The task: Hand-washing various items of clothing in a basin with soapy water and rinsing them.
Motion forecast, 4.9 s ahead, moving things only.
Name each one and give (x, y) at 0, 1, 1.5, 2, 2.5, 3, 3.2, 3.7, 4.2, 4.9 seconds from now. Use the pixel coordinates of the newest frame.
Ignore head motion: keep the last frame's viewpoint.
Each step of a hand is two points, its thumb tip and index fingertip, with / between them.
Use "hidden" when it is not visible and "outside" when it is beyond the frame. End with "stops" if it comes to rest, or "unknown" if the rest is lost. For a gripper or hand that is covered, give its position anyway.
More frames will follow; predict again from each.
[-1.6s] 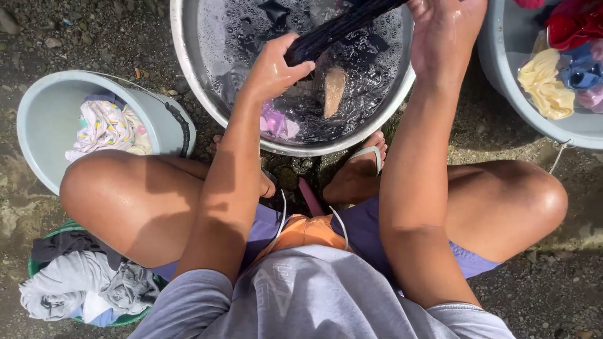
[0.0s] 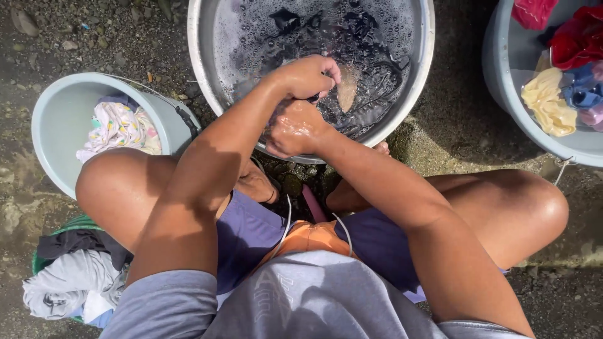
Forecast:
dark navy garment: (316, 95) (464, 54) (548, 31) stops
charcoal gray garment: hidden hidden (329, 116) (312, 110) (310, 95) (282, 84) (314, 103) (315, 83) (308, 101) (310, 109)
left hand: (328, 86)/(337, 86) (385, 103)/(376, 84) (303, 110)/(306, 110) (306, 92)/(294, 88) (287, 90)/(289, 99) (298, 73)/(291, 86) (297, 71)/(288, 82) (293, 55)/(280, 64) (303, 111)/(296, 108) (294, 81)/(277, 86)

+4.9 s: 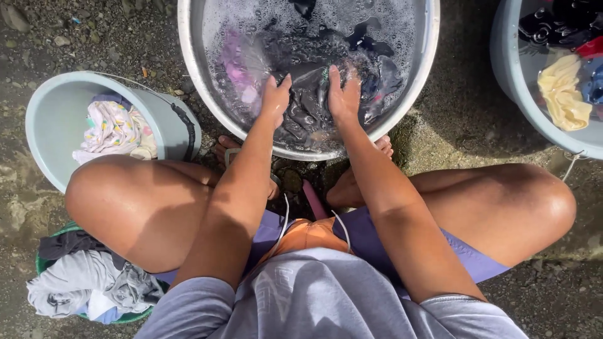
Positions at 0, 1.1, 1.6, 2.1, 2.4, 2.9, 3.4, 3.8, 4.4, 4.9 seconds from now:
charcoal gray garment: (308, 102) (308, 73) (307, 100) (320, 70) (298, 84) (308, 85) (305, 83) (305, 90) (334, 62) (284, 85)
left hand: (290, 71)/(273, 76) (281, 85)/(274, 74) (298, 107)/(291, 104) (300, 38)/(316, 45) (291, 57)/(299, 75) (287, 57)/(282, 75) (305, 78)/(288, 77) (302, 91)/(287, 89) (315, 20)/(328, 34) (298, 51)/(299, 71)
right hand: (329, 65)/(346, 67) (341, 58)/(348, 54) (313, 99)/(321, 98) (344, 48)/(330, 50) (275, 76)/(293, 78) (335, 51)/(342, 65) (311, 71)/(317, 57) (314, 92)/(321, 69) (349, 39)/(336, 43) (256, 88)/(270, 86)

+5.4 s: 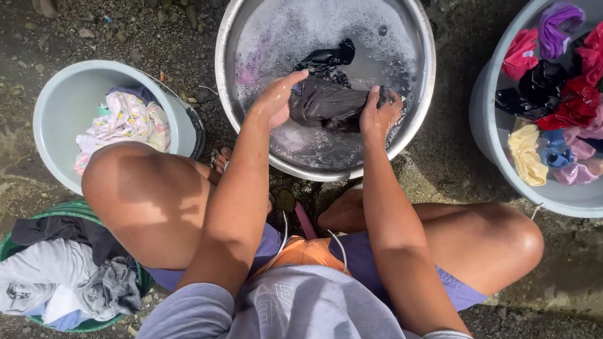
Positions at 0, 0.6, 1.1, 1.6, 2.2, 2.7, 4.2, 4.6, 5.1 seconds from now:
charcoal gray garment: (330, 104) (314, 102) (313, 112) (362, 102) (314, 101) (320, 91) (324, 115) (305, 90) (332, 96)
left hand: (308, 70)/(303, 77) (312, 116)/(300, 105) (317, 119)/(305, 108) (359, 71)/(373, 64) (304, 73)/(315, 84) (298, 95)/(294, 87) (314, 84)/(306, 99) (316, 82)/(329, 96) (311, 72)/(315, 82)
right hand: (372, 89)/(374, 95) (320, 123)/(326, 124) (322, 112)/(327, 114) (360, 85)/(347, 72) (298, 97)/(311, 114) (350, 80)/(357, 73) (345, 91)/(359, 89) (282, 106)/(301, 105) (373, 70)/(375, 82)

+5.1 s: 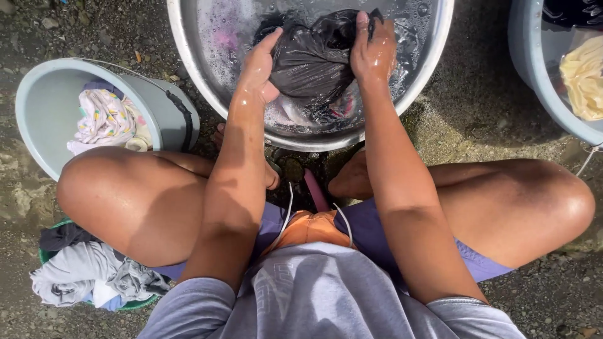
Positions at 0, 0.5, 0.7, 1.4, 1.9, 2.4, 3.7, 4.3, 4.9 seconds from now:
charcoal gray garment: (314, 58) (307, 40) (308, 58) (332, 57) (315, 51) (318, 51) (307, 27) (311, 19) (345, 43)
left hand: (280, 33)/(290, 45) (300, 61)/(280, 54) (294, 82)/(292, 78) (331, 23)/(315, 36) (301, 18)/(291, 46) (298, 10)/(297, 22) (287, 8)/(294, 12) (298, 37)/(285, 5) (300, 21)/(304, 36)
right hand: (359, 15)/(369, 25) (312, 51)/(320, 23) (331, 67)/(329, 41) (361, 31)/(362, 28) (312, 19)/(313, 16) outside/(348, 19) (322, 43)/(329, 38) outside (397, 17)/outside

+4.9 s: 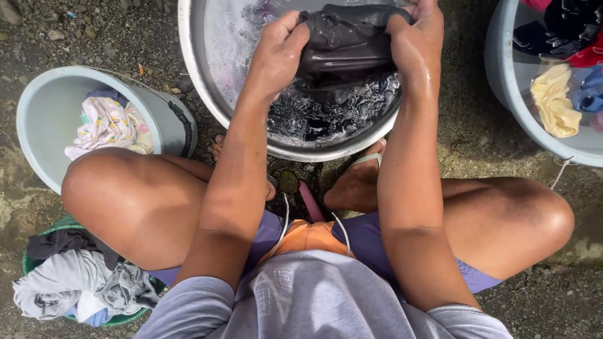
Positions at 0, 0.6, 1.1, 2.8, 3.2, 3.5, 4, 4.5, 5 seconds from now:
charcoal gray garment: (349, 47) (322, 38) (301, 77) (310, 61) (307, 75) (304, 83) (305, 82) (319, 69) (314, 59)
left hand: (310, 25)/(313, 39) (277, 58)/(268, 28) (288, 82)/(273, 57) unknown
right hand: (395, 27)/(395, 1) (314, 51)/(320, 33) (315, 95)/(320, 88) (334, 37)/(346, 9) (307, 82)/(306, 64) (302, 87)/(304, 81) (323, 96)/(319, 96) (353, 46)/(353, 21) (357, 57)/(353, 16)

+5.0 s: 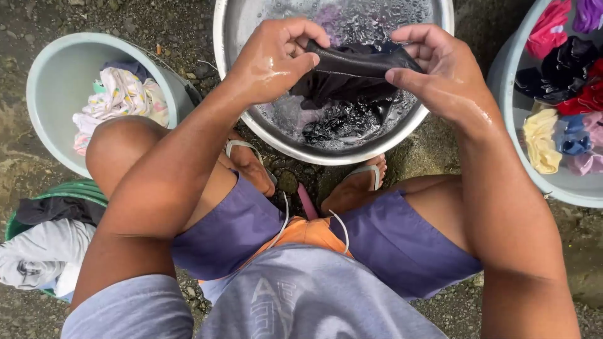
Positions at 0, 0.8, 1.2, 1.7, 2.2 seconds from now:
charcoal gray garment: (353, 72) (375, 58) (372, 59) (387, 34) (353, 20)
left hand: (316, 58)/(328, 49) (357, 56)/(356, 42) (355, 55)/(372, 27) (364, 56)/(366, 70) outside/(380, 14)
right hand: (390, 76)/(393, 41) (424, 34)/(420, 21) (405, 27)/(388, 30) outside (357, 72)/(358, 89)

